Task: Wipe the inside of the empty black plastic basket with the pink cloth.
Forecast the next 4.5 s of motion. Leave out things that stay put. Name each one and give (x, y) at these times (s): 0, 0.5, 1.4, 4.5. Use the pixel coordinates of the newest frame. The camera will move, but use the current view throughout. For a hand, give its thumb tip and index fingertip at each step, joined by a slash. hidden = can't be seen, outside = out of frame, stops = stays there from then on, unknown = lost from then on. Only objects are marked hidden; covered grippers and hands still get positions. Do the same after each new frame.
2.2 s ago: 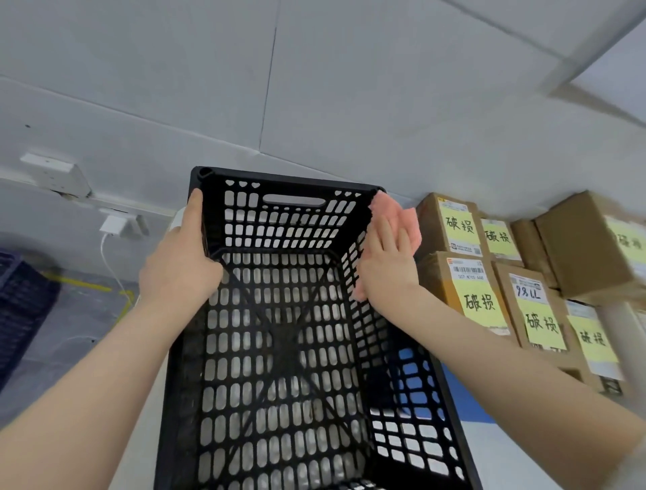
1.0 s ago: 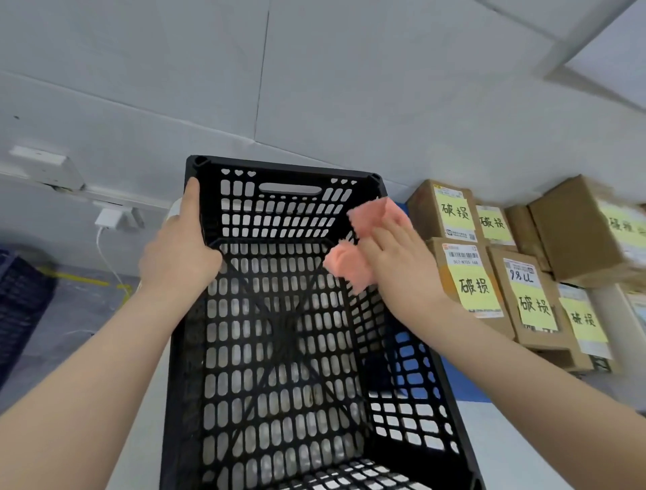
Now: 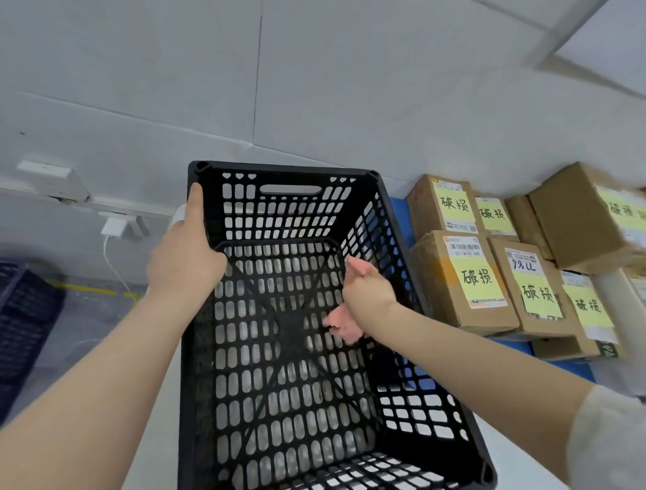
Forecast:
pink cloth: (348, 303) (379, 282) (373, 303) hidden
right hand: (366, 307)/(362, 301) (371, 300)/(372, 269) (402, 310)/(374, 266) unknown

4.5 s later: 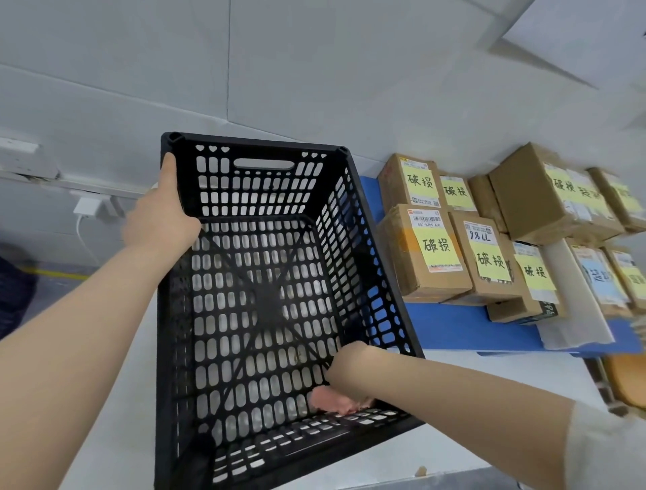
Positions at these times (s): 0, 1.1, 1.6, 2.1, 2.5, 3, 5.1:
pink cloth: hidden (334, 411) (350, 409) (341, 206) (339, 157) (329, 215) (325, 277)
black plastic basket: (275, 301) (273, 301) (272, 299) (273, 296) (270, 288) (263, 283) (272, 294)

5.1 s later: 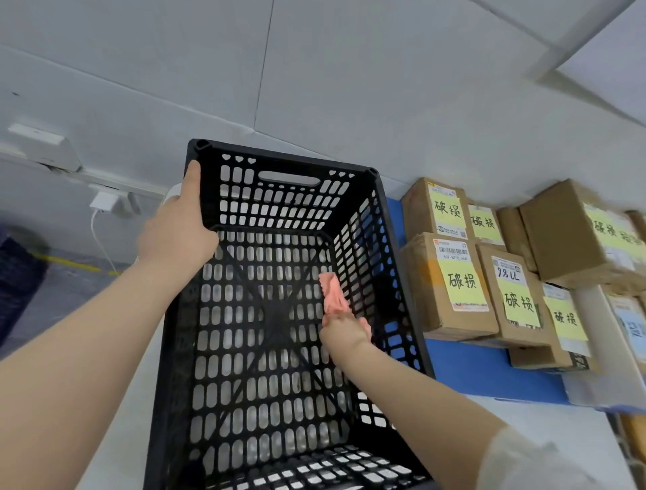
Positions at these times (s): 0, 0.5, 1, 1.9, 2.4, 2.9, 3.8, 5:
pink cloth: (337, 301) (372, 282) (349, 357) (383, 408) (410, 449) (348, 434) (380, 488) hidden
black plastic basket: (283, 318) (285, 320) (285, 321) (287, 327) (287, 324) (284, 328) (283, 361) (290, 343)
left hand: (195, 235)/(193, 158) (198, 234)/(195, 158) (199, 234)/(195, 159) (202, 232)/(194, 159) (202, 233)/(195, 161) (198, 233)/(191, 160) (168, 277)/(170, 215) (170, 404)/(181, 329)
right hand: (316, 306)/(320, 327) (371, 303)/(358, 281) (353, 394)/(346, 362) unknown

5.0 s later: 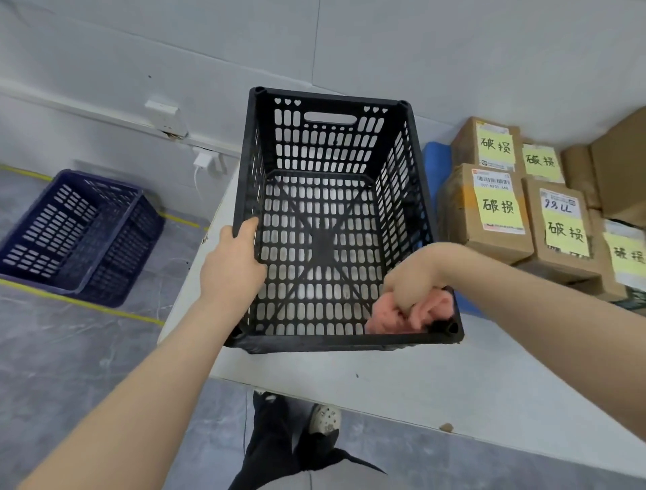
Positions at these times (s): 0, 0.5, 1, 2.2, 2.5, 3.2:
pink cloth: hidden (382, 323) (360, 329) (341, 325) (329, 319) (302, 336)
black plastic basket: (328, 234) (328, 234) (324, 231) (322, 223) stops

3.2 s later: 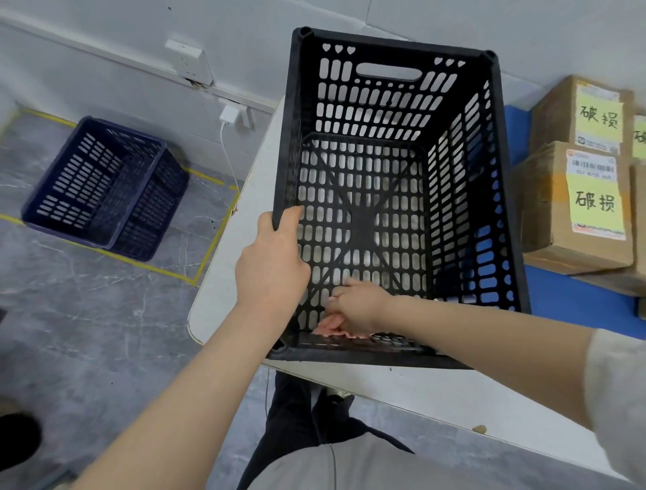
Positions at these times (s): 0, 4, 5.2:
pink cloth: (336, 326) (431, 332) (405, 334)
right hand: (338, 319)/(327, 318) (407, 345)/(414, 348) (412, 328)/(402, 341)

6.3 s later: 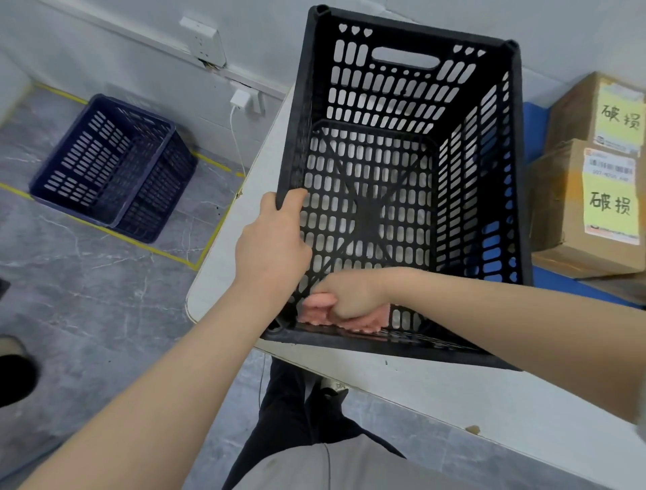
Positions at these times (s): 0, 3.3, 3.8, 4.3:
pink cloth: (341, 315) (308, 220) (309, 192) (310, 166)
black plastic basket: (386, 204) (382, 202) (383, 192) (386, 188)
left hand: (284, 234)/(299, 189) (285, 161)/(302, 166) (285, 179)/(289, 148) (287, 176)/(286, 143)
right hand: (337, 308)/(331, 317) (299, 186)/(292, 179) unknown

